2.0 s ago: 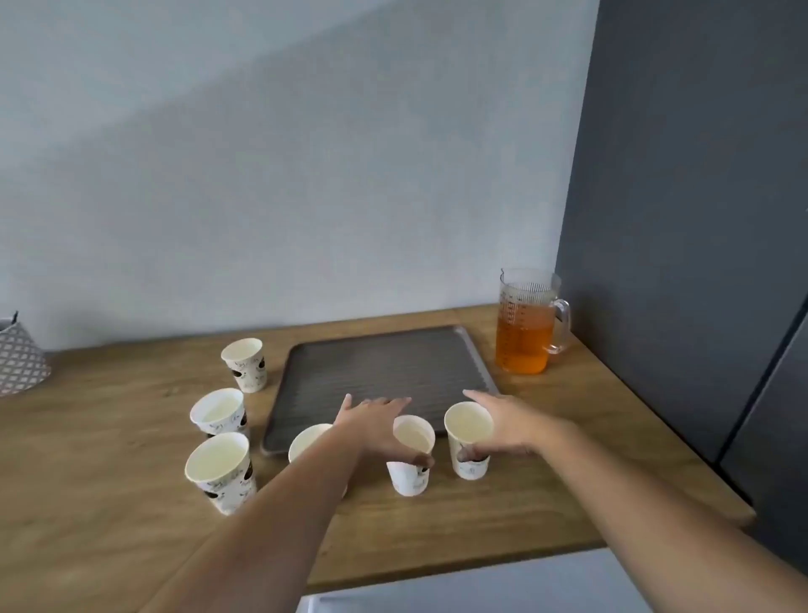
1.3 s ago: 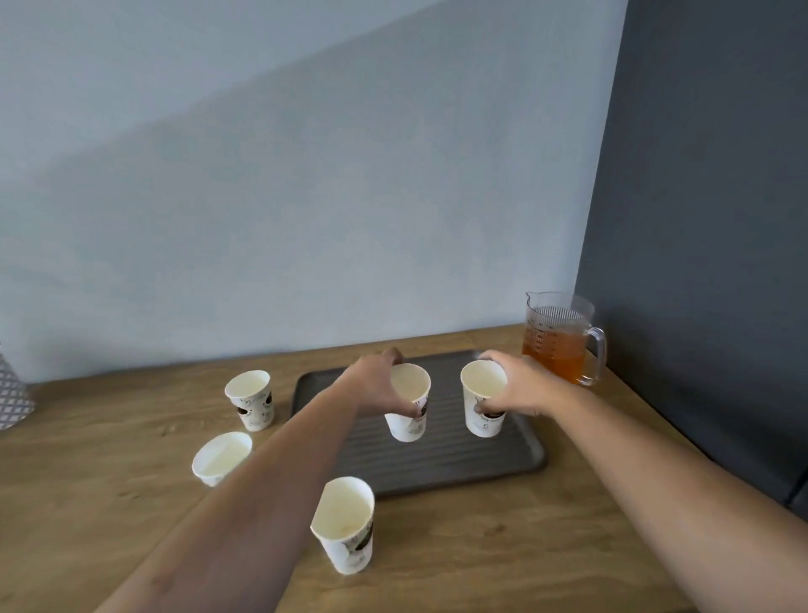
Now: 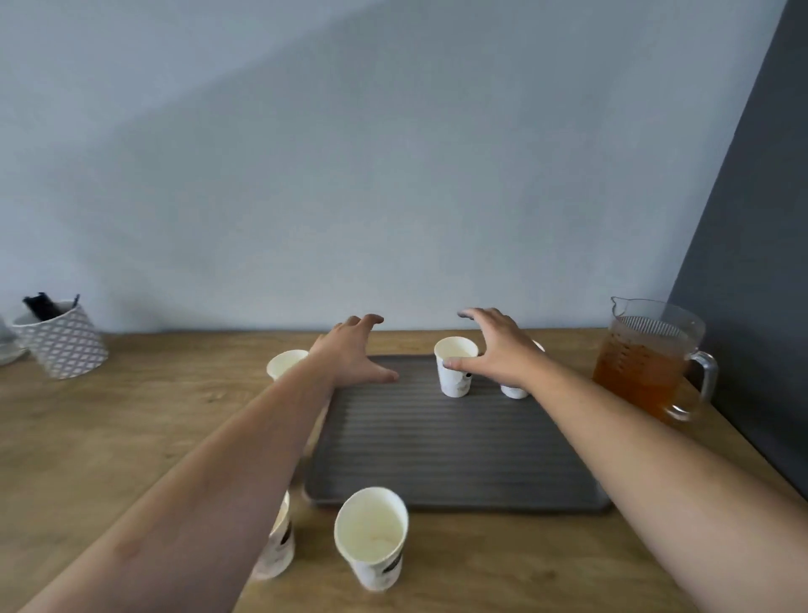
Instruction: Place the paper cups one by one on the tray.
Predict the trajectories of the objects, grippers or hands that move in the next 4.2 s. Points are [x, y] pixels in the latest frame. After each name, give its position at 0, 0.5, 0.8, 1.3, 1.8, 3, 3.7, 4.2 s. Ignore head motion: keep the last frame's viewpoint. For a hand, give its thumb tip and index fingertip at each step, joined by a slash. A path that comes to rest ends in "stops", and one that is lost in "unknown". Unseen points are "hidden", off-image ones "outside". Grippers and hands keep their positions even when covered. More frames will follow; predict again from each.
white printed paper cup: [372, 537] [372, 537] [364, 551] [388, 424] [390, 357] [386, 372] stops
white printed paper cup: [274, 537] [274, 537] [260, 536] [323, 452] [370, 428] stops
white printed paper cup: [261, 449] [261, 449] [261, 449] [261, 449] [261, 449] [265, 450] [243, 420] [390, 376]
white printed paper cup: [287, 369] [287, 369] [287, 369] [287, 369] [287, 369] [293, 377] [294, 348] [469, 344]
left hand: [398, 376]/[380, 317] [278, 540]/[285, 435] [263, 561]/[284, 468] [327, 468]/[326, 398] [380, 439]/[369, 385] [289, 460]/[262, 402] [263, 433]/[238, 385] [410, 388]/[387, 322]
right hand: [443, 362]/[458, 312] [323, 551]/[340, 447] [358, 579]/[347, 493] [376, 436]/[375, 377] [379, 366]/[382, 325] [293, 390]/[299, 342] [286, 361]/[288, 314] [455, 353]/[472, 296]

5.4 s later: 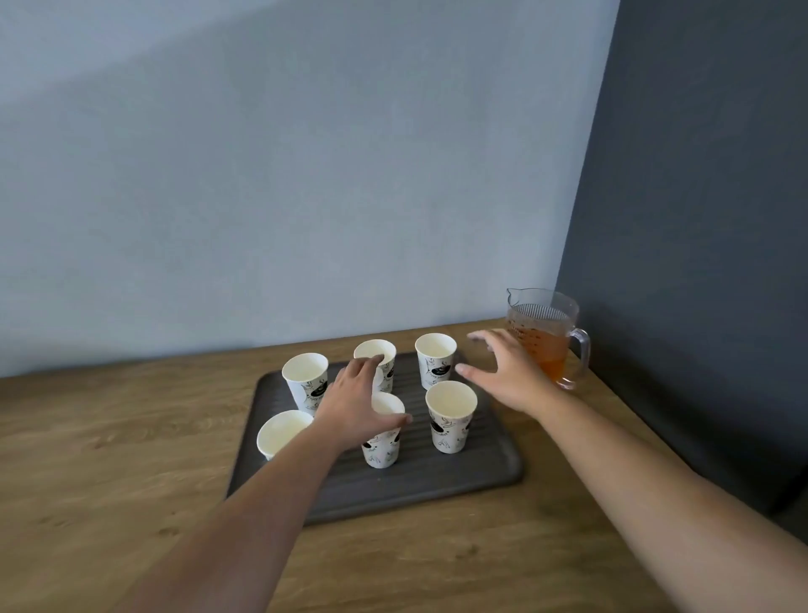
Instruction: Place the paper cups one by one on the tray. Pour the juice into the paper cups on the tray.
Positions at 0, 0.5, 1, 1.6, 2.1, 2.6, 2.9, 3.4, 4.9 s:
white printed paper cup: [383, 430] [398, 406] stops
clear measuring pitcher: [540, 336] [540, 336] [543, 342] [543, 330] [525, 315] [518, 331] [516, 334] [514, 334] [522, 325]
left hand: [411, 413]/[381, 349] [517, 358]/[486, 313] [552, 356]/[519, 335] [546, 336]/[508, 305] [452, 338]/[421, 299] [454, 359]/[419, 322] [454, 364]/[429, 333] [450, 354]/[429, 322] [457, 360]/[434, 322]
right hand: [456, 365]/[466, 337] [576, 329]/[584, 318] [566, 334]/[568, 354] [581, 295]/[578, 314] [549, 257]/[569, 277] [527, 281]/[542, 300] [522, 286]/[531, 305] [510, 285]/[525, 307] [503, 282]/[532, 290]

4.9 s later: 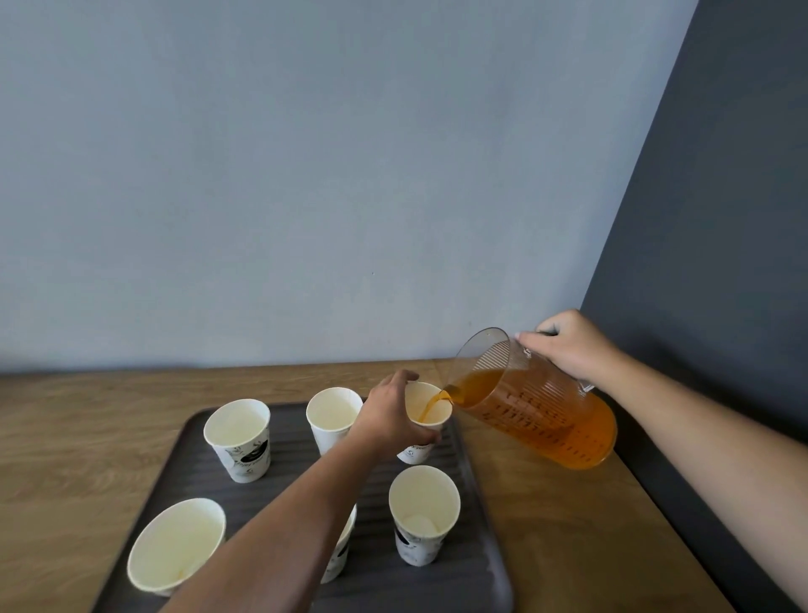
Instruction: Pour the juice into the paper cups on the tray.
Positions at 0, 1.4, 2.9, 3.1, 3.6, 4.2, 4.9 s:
clear measuring pitcher: [532, 399] [533, 393] [526, 394] [521, 396] [532, 403] [553, 435] [561, 491]
left hand: [440, 431]/[417, 372] [437, 434]/[410, 375] [440, 427]/[410, 372] [438, 422]/[410, 369] [438, 424]/[406, 375] [442, 474]/[417, 409] [434, 536]/[415, 456]
right hand: [512, 334]/[550, 353] [506, 330]/[554, 341] [511, 328]/[543, 348] [519, 330]/[547, 351] [536, 336]/[561, 360] [552, 352]/[596, 379] [540, 403]/[583, 438]

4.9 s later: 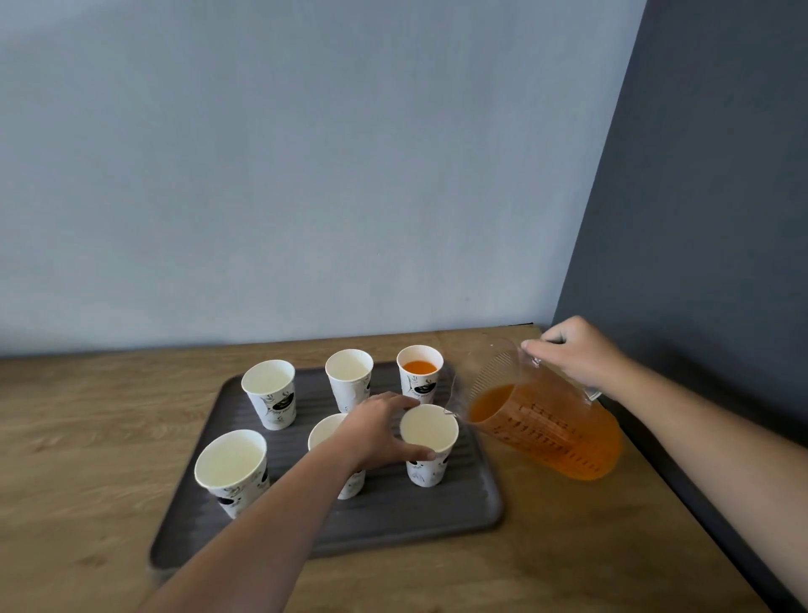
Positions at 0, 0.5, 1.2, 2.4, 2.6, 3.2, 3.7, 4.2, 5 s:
white printed paper cup: [337, 454] [337, 454] [337, 454] [337, 454] [337, 454] [337, 454] [337, 454] [347, 450] [355, 440]
clear measuring pitcher: [535, 409] [538, 411] [540, 404] [544, 397] [542, 398] [536, 401] [522, 390] [499, 388] [468, 385]
left hand: [434, 452]/[418, 397] [434, 452]/[420, 397] [435, 455]/[419, 397] [435, 452]/[420, 396] [435, 453]/[419, 397] [435, 452]/[418, 397] [401, 452]/[374, 375] [364, 459]/[342, 397] [372, 453]/[344, 393]
right hand: [517, 342]/[551, 366] [513, 348]/[554, 366] [512, 344]/[557, 351] [512, 341]/[562, 344] [509, 341]/[555, 345] [508, 340]/[554, 347] [516, 315]/[559, 331] [481, 310]/[528, 321] [427, 315]/[475, 320]

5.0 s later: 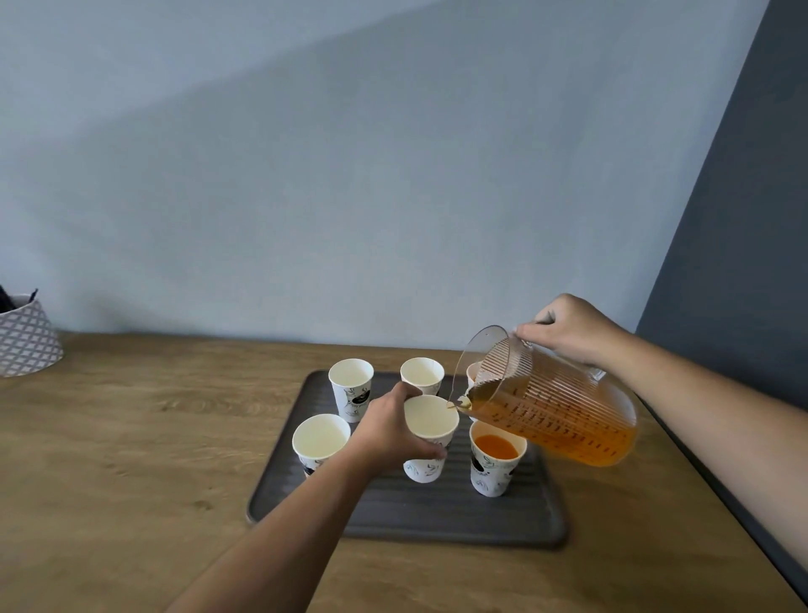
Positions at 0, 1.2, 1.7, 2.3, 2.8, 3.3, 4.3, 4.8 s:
white printed paper cup: [428, 437] [422, 443] [420, 446] [421, 445] [419, 448] stops
clear measuring pitcher: [545, 397] [542, 396] [540, 394] [535, 396] [535, 394] [530, 390] [544, 356] [525, 336]
left hand: [446, 450]/[423, 393] [441, 458]/[415, 395] [439, 460]/[413, 398] [439, 458]/[412, 398] [440, 460]/[413, 400] [437, 459]/[408, 400] [439, 393]/[409, 345] [436, 391]/[414, 358]
right hand: [509, 329]/[558, 337] [499, 337]/[540, 346] [496, 335]/[538, 346] [493, 337]/[534, 349] [492, 337]/[532, 347] [505, 321]/[550, 329] [538, 292]/[569, 305] [511, 285]/[545, 288]

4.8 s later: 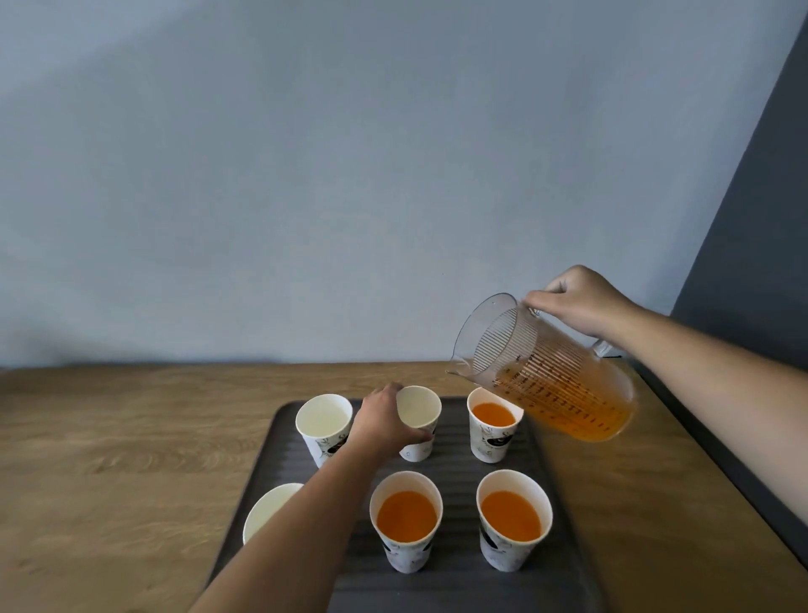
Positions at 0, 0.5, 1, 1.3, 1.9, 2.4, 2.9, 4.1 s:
clear measuring pitcher: [543, 368] [521, 364] [521, 364] [522, 363] [525, 361] [526, 361] [525, 360] [518, 357]
right hand: [520, 298]/[567, 305] [486, 307]/[526, 308] [477, 312]/[516, 318] [479, 311]/[515, 318] [481, 311]/[517, 317] [481, 310]/[515, 317] [478, 310]/[513, 316] [488, 295]/[527, 302]

